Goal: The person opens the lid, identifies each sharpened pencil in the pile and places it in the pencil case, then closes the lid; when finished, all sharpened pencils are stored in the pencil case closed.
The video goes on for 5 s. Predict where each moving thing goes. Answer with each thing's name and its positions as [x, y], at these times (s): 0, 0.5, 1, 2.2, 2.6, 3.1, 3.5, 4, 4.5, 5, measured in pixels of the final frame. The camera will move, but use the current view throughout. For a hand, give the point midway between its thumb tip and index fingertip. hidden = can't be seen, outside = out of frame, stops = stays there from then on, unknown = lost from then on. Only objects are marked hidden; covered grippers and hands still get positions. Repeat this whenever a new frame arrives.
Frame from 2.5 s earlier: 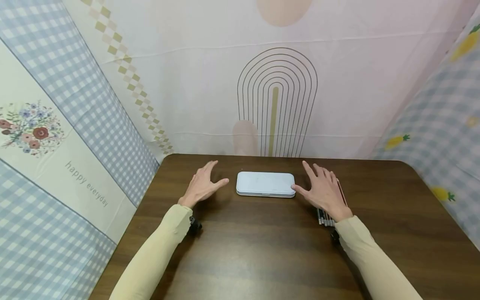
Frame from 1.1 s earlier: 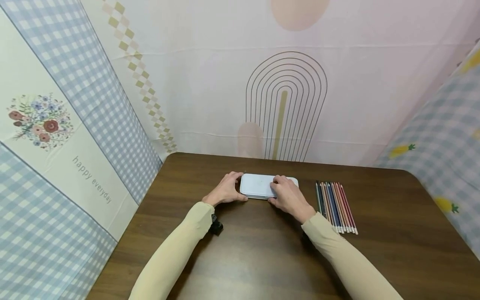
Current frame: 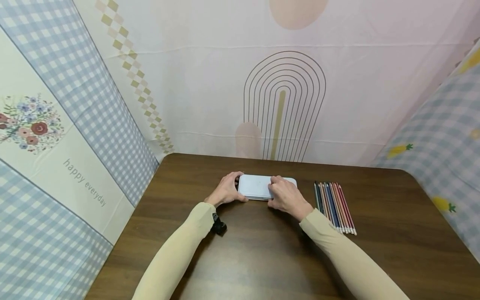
right hand: [272, 196] [273, 194] [289, 187] [296, 157] [300, 158] [322, 170] [338, 192] [350, 210] [351, 214] [352, 217]

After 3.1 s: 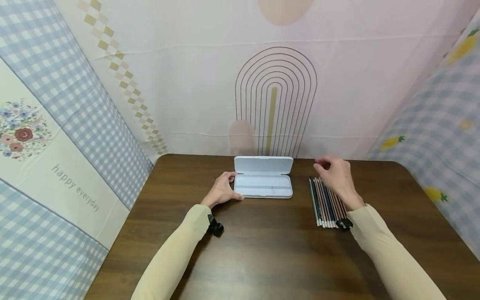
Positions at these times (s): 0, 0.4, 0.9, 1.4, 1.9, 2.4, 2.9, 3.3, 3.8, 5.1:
red pencil: [342, 199] [342, 199] [342, 199] [343, 201] [345, 202] [346, 202] [345, 196] [321, 189] [290, 183] [264, 182]
right hand: [317, 163] [333, 184] [345, 201] [347, 206] [348, 209] [349, 209] [348, 201] [328, 194] [300, 186] [271, 182]

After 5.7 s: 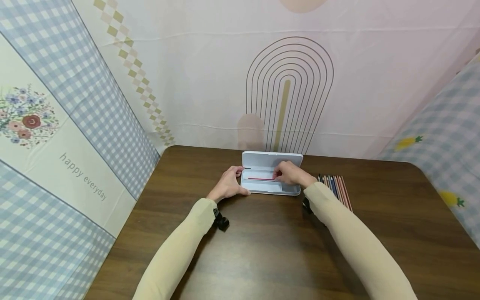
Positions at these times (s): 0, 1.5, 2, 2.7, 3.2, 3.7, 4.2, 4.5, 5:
right hand: [277, 180] [283, 176] [306, 179] [338, 195] [349, 202] [352, 207] stops

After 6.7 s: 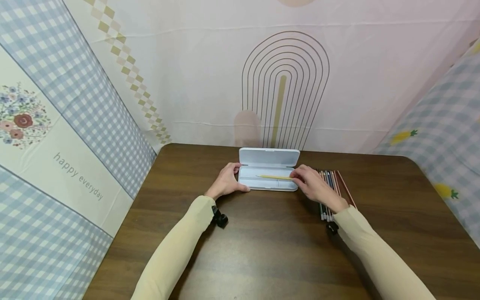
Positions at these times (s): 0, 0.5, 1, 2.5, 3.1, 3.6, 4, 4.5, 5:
yellow pencil: [283, 178] [272, 174] [267, 174] stops
right hand: [294, 179] [281, 173] [277, 173] [274, 176] [281, 174] [303, 177] [323, 186] [338, 196] [341, 199]

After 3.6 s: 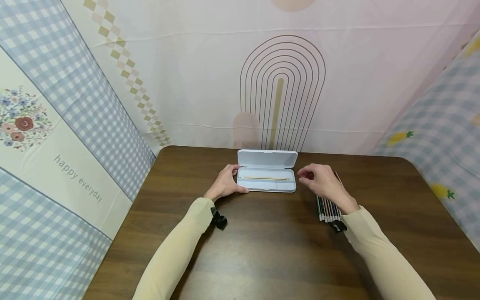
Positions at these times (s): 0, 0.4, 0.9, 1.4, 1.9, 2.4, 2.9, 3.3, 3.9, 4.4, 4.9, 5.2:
yellow pencil: hidden hidden [337, 196] [337, 196] [337, 196] [338, 196] [339, 196] [339, 193] [323, 184] [306, 181] [288, 175] [279, 173]
red pencil: hidden hidden [343, 193] [345, 195] [336, 184] stops
right hand: [301, 178] [321, 187] [336, 196] [339, 200] [341, 202] [341, 203] [342, 203] [342, 201] [329, 192] [314, 185] [300, 179] [289, 175]

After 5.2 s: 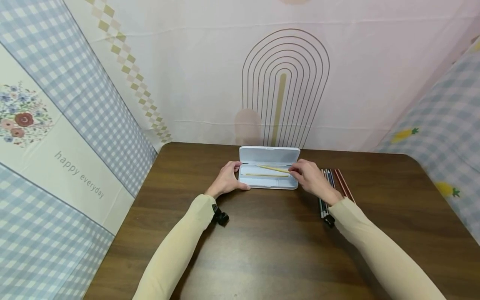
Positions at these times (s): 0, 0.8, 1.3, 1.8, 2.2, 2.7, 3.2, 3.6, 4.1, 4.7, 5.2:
yellow pencil: [281, 170] [269, 172] stops
right hand: [291, 172] [275, 171] [275, 172] [275, 173] [276, 173] [285, 172] [304, 182] [324, 193] [337, 201] [341, 205] [340, 204]

